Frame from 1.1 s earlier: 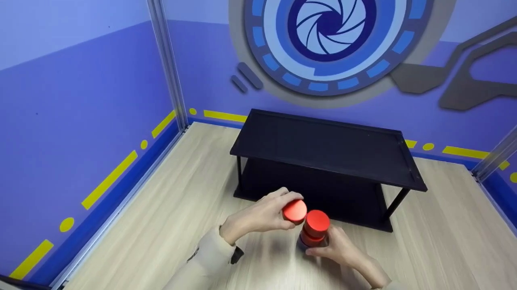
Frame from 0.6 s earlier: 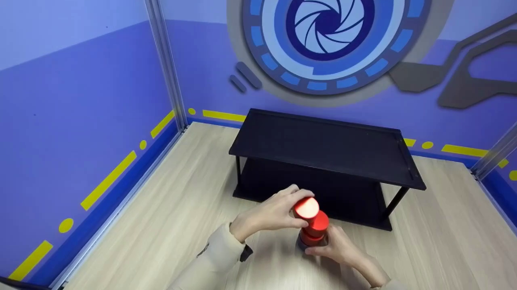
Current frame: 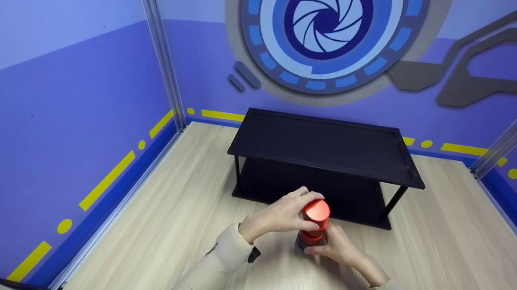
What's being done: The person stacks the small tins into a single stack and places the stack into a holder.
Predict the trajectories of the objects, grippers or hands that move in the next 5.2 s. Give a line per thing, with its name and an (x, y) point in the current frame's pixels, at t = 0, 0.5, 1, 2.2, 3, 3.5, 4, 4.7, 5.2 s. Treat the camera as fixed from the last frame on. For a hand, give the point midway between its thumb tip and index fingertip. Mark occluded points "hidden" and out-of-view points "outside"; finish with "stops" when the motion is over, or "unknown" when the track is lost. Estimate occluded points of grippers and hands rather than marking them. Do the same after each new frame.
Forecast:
red round tin: (317, 213) (320, 215) (319, 214) (317, 214) (317, 214) (318, 207) (325, 189) (330, 166) (334, 146)
red round tin: (317, 226) (317, 226) (317, 226) (317, 226) (317, 226) (314, 220) (320, 204) (326, 182) (329, 164)
red round tin: (312, 237) (312, 237) (312, 237) (312, 237) (312, 237) (311, 231) (315, 216) (321, 196) (324, 179)
blue round tin: (305, 244) (305, 244) (305, 244) (305, 244) (305, 244) (308, 240) (312, 225) (317, 207) (320, 192)
left hand: (324, 216) (326, 217) (326, 218) (306, 229) (308, 243) (309, 236) (311, 222) (318, 204) (320, 187)
right hand: (308, 238) (308, 237) (307, 237) (311, 245) (311, 244) (312, 238) (317, 225) (322, 206) (325, 190)

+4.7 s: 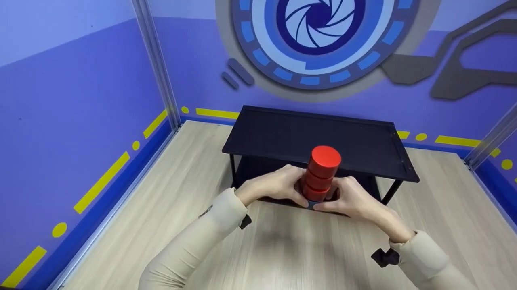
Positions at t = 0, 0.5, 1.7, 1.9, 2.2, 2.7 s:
red round tin: (325, 162) (328, 142) (330, 106) stops
red round tin: (320, 179) (322, 161) (325, 125) stops
red round tin: (316, 192) (318, 175) (322, 140) stops
blue round tin: (313, 203) (315, 188) (318, 152) stops
left hand: (313, 200) (315, 184) (321, 150) stops
right hand: (317, 202) (320, 186) (322, 153) stops

